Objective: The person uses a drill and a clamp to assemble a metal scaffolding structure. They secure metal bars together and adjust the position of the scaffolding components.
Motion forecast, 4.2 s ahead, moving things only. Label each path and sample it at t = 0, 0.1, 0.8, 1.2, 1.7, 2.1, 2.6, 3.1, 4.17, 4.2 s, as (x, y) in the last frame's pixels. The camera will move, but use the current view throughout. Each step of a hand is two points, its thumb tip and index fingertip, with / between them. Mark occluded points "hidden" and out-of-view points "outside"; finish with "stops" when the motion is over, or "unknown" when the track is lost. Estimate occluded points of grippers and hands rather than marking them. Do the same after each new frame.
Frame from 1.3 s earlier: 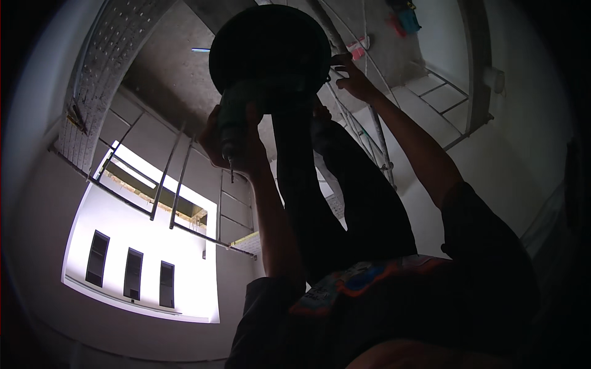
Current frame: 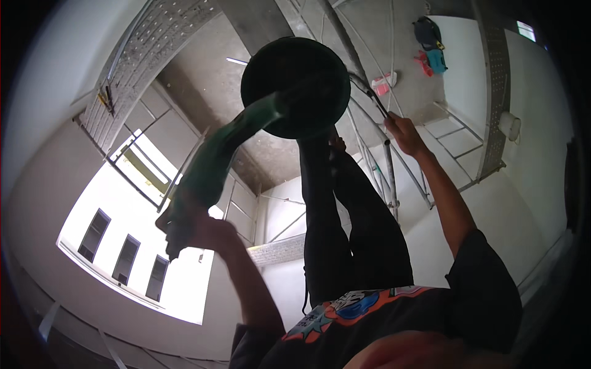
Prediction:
dark green plastic bucket: (295, 88) (295, 88) (295, 88) (295, 88) (295, 88) (292, 90) (286, 86) outside (157, 9) (160, 5)
green cordless drill: (217, 159) (225, 153) (281, 130) hidden hidden hidden hidden hidden hidden hidden
left hand: (190, 199)/(177, 211) (206, 179)/(194, 196) (283, 121)/(277, 128) (290, 107)/(285, 114) (295, 107)/(292, 114) (319, 117)/(308, 113) (268, 120)/(268, 118) (238, 41)/(238, 40) (131, 48)/(135, 49) (133, 46)/(137, 48)
right hand: (384, 119)/(387, 120) (379, 122)/(382, 125) (305, 119)/(307, 116) (322, 103)/(322, 95) (325, 89)/(324, 77) (331, 72)/(343, 61) (324, 62)/(329, 56) outside outside outside

